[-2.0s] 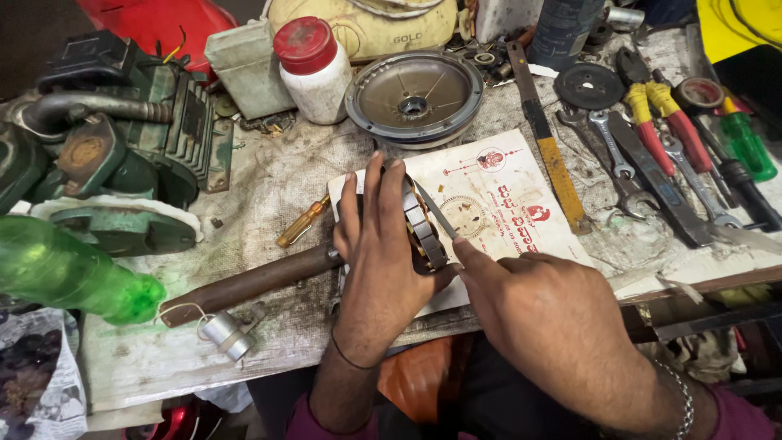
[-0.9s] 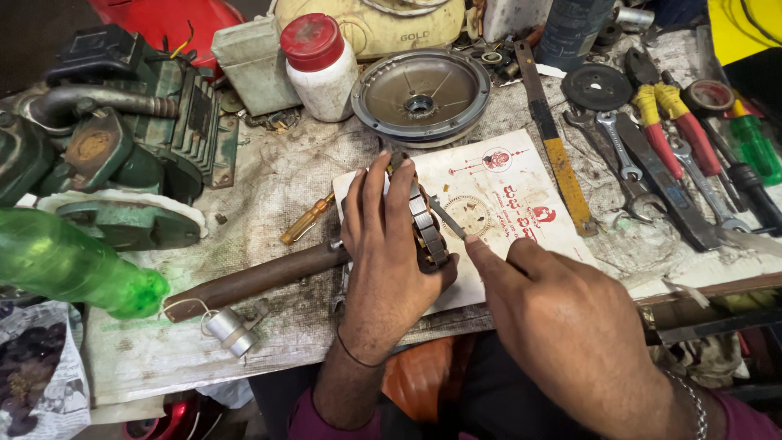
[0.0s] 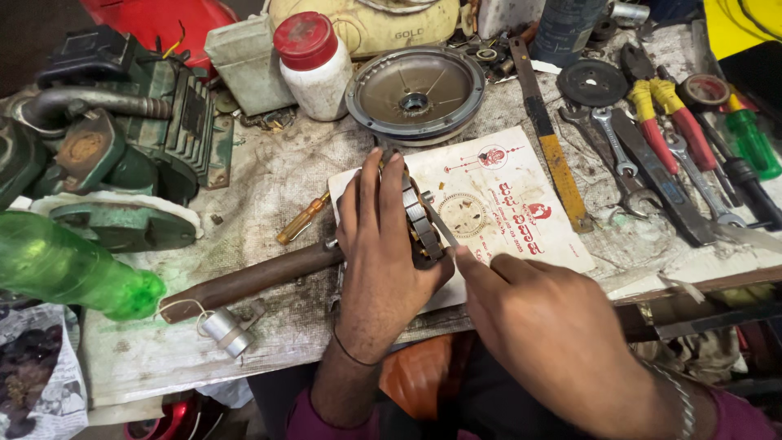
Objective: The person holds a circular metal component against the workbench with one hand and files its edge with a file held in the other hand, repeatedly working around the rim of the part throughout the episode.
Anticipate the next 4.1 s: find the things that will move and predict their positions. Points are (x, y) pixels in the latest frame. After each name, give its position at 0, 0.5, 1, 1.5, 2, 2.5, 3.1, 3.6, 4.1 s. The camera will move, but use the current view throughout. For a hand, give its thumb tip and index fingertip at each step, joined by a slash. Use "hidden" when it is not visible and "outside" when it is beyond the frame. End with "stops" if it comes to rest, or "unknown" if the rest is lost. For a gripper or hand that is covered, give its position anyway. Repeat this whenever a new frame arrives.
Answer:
flat metal file: (439, 222) (449, 231) (435, 226) (442, 229) (438, 221) (442, 223) (439, 223) (450, 237) (443, 220)
left hand: (453, 253)/(393, 156) (449, 260)/(392, 153) (451, 254)/(383, 149) (445, 255)/(384, 151) (458, 264)/(405, 165) (449, 260)/(390, 161) (466, 256)/(391, 155) (454, 264)/(391, 158) (453, 269)/(393, 158)
right hand: (480, 301)/(464, 251) (466, 290)/(465, 251) (472, 299)/(470, 270) (477, 297)/(472, 264) (476, 299)/(470, 261) (475, 300)/(473, 260) (479, 297)/(479, 274) (468, 295)/(465, 259) (477, 296)/(475, 262)

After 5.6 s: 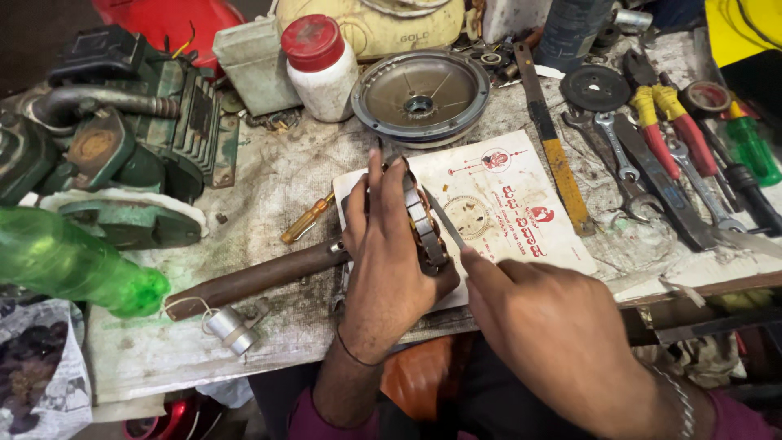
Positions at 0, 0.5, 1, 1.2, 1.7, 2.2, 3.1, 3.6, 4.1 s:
flat metal file: (446, 221) (443, 220) (447, 237) (447, 234) (449, 237) (441, 227) (443, 223) (451, 228) (451, 232)
left hand: (463, 263)/(393, 158) (449, 270)/(394, 160) (457, 263)/(395, 157) (454, 266)/(393, 157) (451, 265)/(391, 158) (456, 256)/(390, 156) (459, 255)/(390, 154) (455, 261)/(392, 157) (452, 266)/(391, 162)

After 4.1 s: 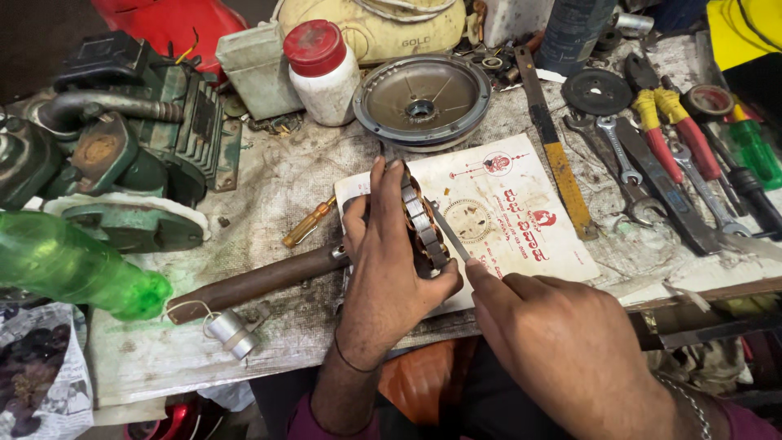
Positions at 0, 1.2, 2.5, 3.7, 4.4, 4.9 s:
right hand: (482, 302)/(479, 260) (477, 300)/(471, 254) (485, 304)/(473, 262) (491, 310)/(481, 269) (494, 312)/(481, 270) (498, 316)/(483, 271)

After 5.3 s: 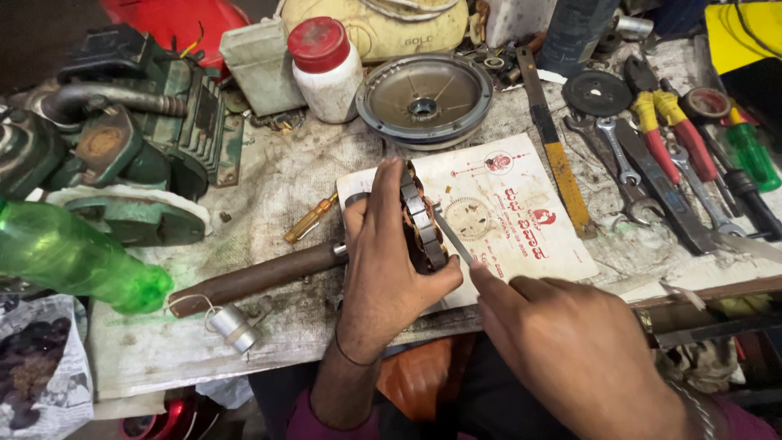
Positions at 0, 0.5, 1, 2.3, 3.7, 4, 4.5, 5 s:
flat metal file: (455, 240) (446, 225) (455, 229) (449, 227) (453, 227) (451, 228) (456, 232) (462, 245)
left hand: (456, 264)/(394, 158) (456, 259)/(388, 156) (455, 260)/(392, 156) (458, 265)/(389, 158) (456, 269)/(397, 158) (457, 266)/(397, 157) (457, 270)/(409, 163) (460, 268)/(398, 157)
right hand: (486, 310)/(476, 260) (487, 299)/(475, 259) (483, 301)/(480, 260) (484, 301)/(473, 260) (490, 306)/(488, 269) (492, 307)/(483, 267) (496, 311)/(488, 269) (488, 313)/(485, 273)

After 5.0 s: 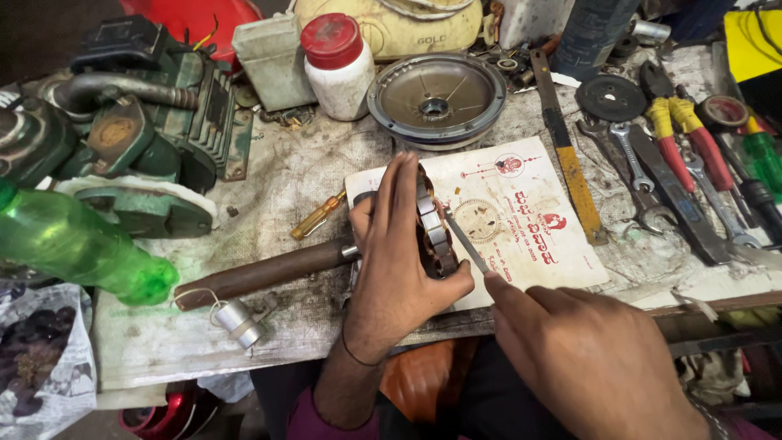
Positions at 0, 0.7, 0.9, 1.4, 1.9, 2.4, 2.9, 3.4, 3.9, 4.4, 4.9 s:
flat metal file: (469, 247) (458, 219) (466, 232) (469, 237) (464, 225) (474, 231) (467, 222) (470, 233) (464, 226) (471, 236) (465, 226)
left hand: (466, 270)/(408, 156) (476, 258)/(410, 148) (470, 260)/(415, 157) (464, 261)/(420, 173) (468, 257)/(413, 163) (475, 273)/(424, 160) (466, 261)/(414, 158) stops
right hand: (494, 317)/(491, 276) (504, 298)/(492, 260) (497, 299)/(489, 257) (497, 304)/(489, 260) (499, 301)/(494, 257) (510, 303)/(504, 265) (502, 294)/(499, 259) (500, 300)/(493, 259) (497, 298)/(496, 263) (502, 308)/(497, 265) (497, 299)/(495, 262)

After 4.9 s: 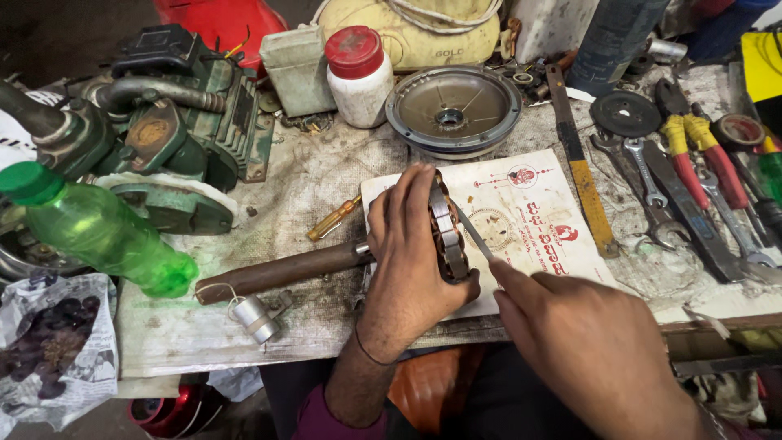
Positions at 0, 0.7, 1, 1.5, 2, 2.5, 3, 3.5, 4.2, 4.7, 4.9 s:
flat metal file: (475, 235) (478, 250) (476, 247) (471, 239) (477, 242) (475, 242) (472, 230) (469, 225) (463, 222) (462, 219) (461, 215)
right hand: (505, 308)/(505, 272) (498, 317)/(497, 275) (503, 321)/(501, 279) (502, 314)/(496, 272) (506, 314)/(500, 272) (499, 314)/(498, 274) (503, 300)/(500, 265) (498, 291)/(499, 261) (487, 293)/(480, 246) stops

